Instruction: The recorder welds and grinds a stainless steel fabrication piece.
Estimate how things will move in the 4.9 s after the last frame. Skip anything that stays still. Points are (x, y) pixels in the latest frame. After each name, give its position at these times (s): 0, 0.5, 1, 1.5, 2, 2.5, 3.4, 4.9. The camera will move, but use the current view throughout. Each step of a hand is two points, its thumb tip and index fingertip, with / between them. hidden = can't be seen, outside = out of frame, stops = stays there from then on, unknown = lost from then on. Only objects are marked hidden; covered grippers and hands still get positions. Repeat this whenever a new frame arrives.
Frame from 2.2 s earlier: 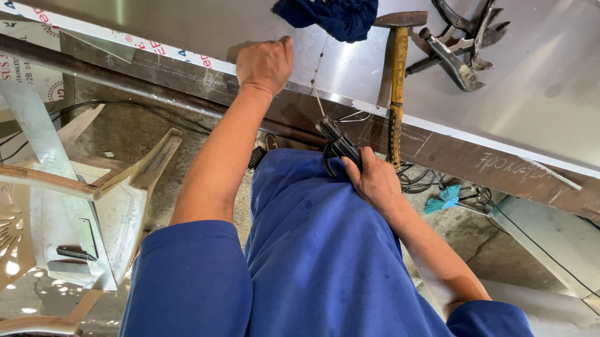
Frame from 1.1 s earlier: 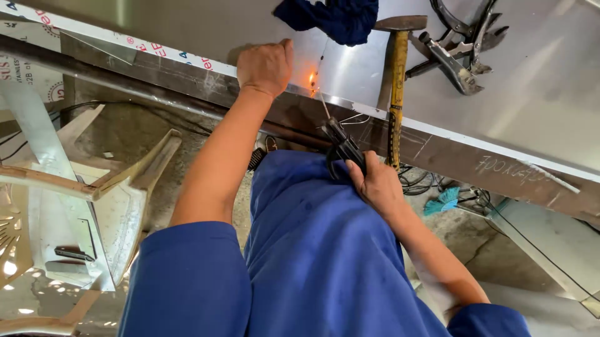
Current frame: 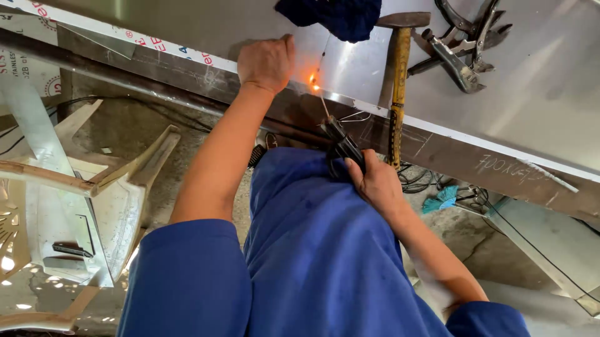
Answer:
black welding electrode holder: (348, 149) (345, 151) (346, 149) (345, 147) (345, 146) (345, 146) (344, 145) (498, 108)
thin welding rod stub: (322, 103) (319, 107) (321, 103) (322, 105) (321, 101) (323, 106) (321, 105) (582, 78)
left hand: (291, 42)/(277, 59) (292, 41)/(279, 61) (291, 39)/(280, 60) (291, 40)/(280, 54) (291, 38)/(278, 59) (293, 38)/(278, 61) (292, 36)/(281, 54) (298, 26)/(283, 46)
right hand: (348, 164)/(362, 158) (345, 164)/(361, 162) (345, 163)/(362, 161) (346, 161)/(361, 158) (345, 161)/(360, 159) (346, 161)/(360, 157) (344, 162)/(359, 157) (468, 129)/(481, 131)

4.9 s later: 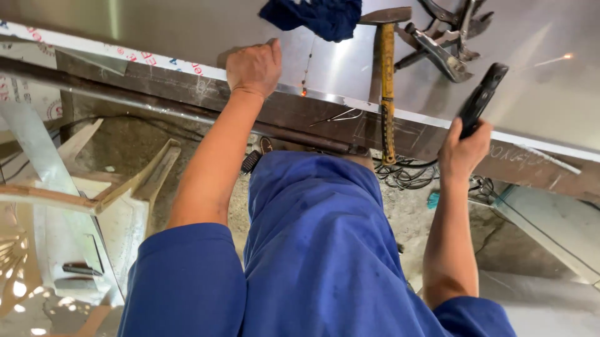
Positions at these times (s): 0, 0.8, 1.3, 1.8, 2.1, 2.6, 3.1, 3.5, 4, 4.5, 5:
black welding electrode holder: (481, 98) (493, 97) stops
dark blue cloth rag: (315, 16) (317, 12) (307, 74) (299, 73) (297, 73) (297, 74) (323, 79) (306, 69) (322, 74) (333, 77) (313, 76)
right hand: (457, 121)/(471, 122) (339, 30)/outside (323, 82)/(321, 68) (307, 93)/(305, 75) (305, 94)/(303, 77) (305, 93)/(306, 73) (335, 96)/(337, 79) (317, 92)/(321, 77) (332, 93)/(336, 78) (342, 91)/(347, 78) (328, 96)/(332, 83)

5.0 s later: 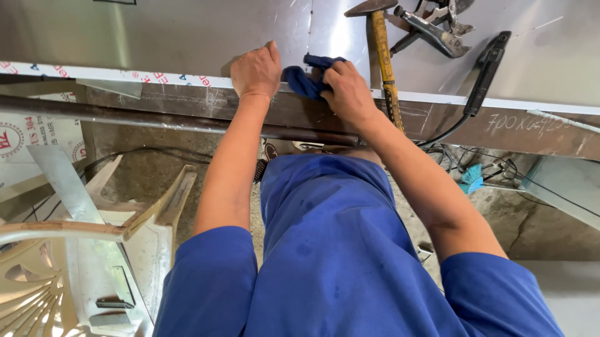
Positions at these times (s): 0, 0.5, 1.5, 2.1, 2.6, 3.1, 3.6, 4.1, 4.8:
dark blue cloth rag: (309, 78) outside stops
teal and black angle grinder: hidden hidden hidden hidden hidden hidden hidden outside (560, 122)
left hand: (272, 43)/(268, 64) (273, 46)/(266, 66) (285, 41)/(276, 59) (269, 48)/(259, 58) (333, 209)/(325, 207) (409, 175)/(401, 182) (436, 156)/(430, 158) (454, 216)/(447, 218) (549, 157)/(529, 139)
right hand: (325, 93)/(327, 80) (395, 127)/(410, 122) (459, 132)/(459, 131) (401, 212)/(399, 216) (455, 272)/(448, 272) outside/(597, 229) outside outside (553, 131)/(560, 117)

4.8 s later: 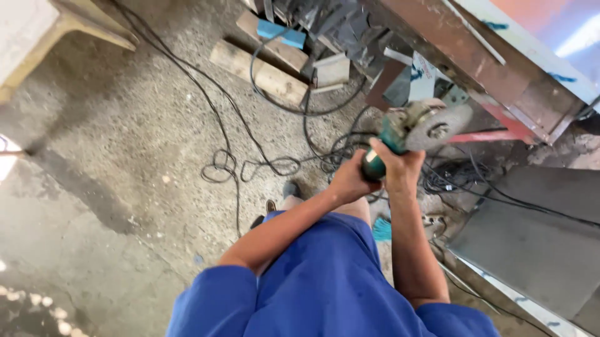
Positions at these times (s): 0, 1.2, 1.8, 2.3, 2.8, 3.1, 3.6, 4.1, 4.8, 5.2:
teal and black angle grinder: (398, 140) outside outside outside outside outside outside outside outside outside
left hand: (384, 189)/(372, 160) outside outside outside outside outside outside outside outside outside
right hand: (377, 143)/(392, 128) outside outside outside outside outside outside outside outside outside

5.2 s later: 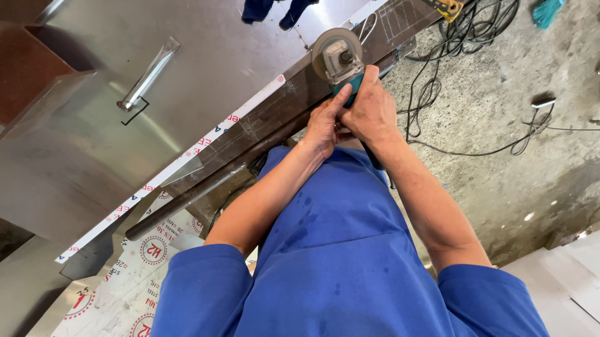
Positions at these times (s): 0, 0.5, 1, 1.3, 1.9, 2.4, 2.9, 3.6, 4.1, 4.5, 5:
teal and black angle grinder: (349, 86) (346, 80) (346, 75) (346, 75) (353, 74) (353, 75) (350, 71) (348, 70) (353, 69) (364, 81) (360, 95)
left hand: (346, 88)/(351, 101) (342, 85)/(348, 99) (341, 81)/(349, 90) (340, 80)/(348, 90) (351, 79)/(358, 87) (350, 80)/(358, 89) (346, 77)/(355, 87) (347, 77)/(355, 80) (350, 76)/(357, 80) (359, 87)/(368, 92) (357, 99)/(368, 114)
right hand: (345, 103)/(369, 75) (343, 98)/(367, 70) (340, 93)/(366, 59) (340, 91)/(364, 57) (341, 91)/(366, 56) (341, 94)/(363, 55) (341, 91)/(361, 57) (342, 88)/(363, 55) (343, 88)/(364, 54) (352, 102)/(379, 68) (352, 114)/(377, 82)

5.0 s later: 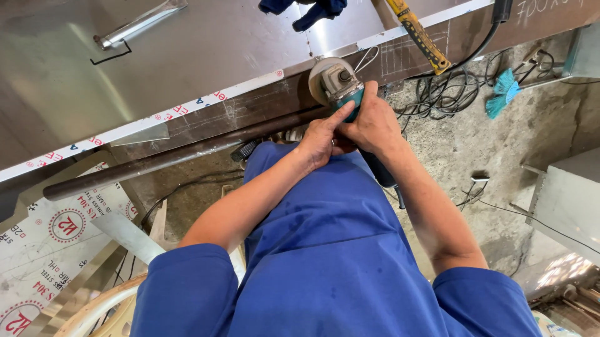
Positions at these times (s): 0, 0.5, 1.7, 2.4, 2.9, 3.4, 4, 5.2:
teal and black angle grinder: (350, 104) (352, 102) (409, 93) (380, 60) (383, 52) (380, 44) (388, 44) (370, 111)
left hand: (347, 106)/(353, 125) (348, 105)/(353, 124) (336, 64)/(332, 42) (374, 98)/(372, 74) (379, 95)/(374, 67) (389, 92)/(375, 60) (336, 104)/(335, 99) (356, 118)/(356, 137)
right hand: (339, 120)/(367, 96) (340, 118)/(368, 96) (382, 95)/(428, 74) (350, 71)/(381, 39) (353, 62)/(384, 34) (351, 57)/(365, 38) (360, 60)/(368, 41) (359, 121)/(385, 104)

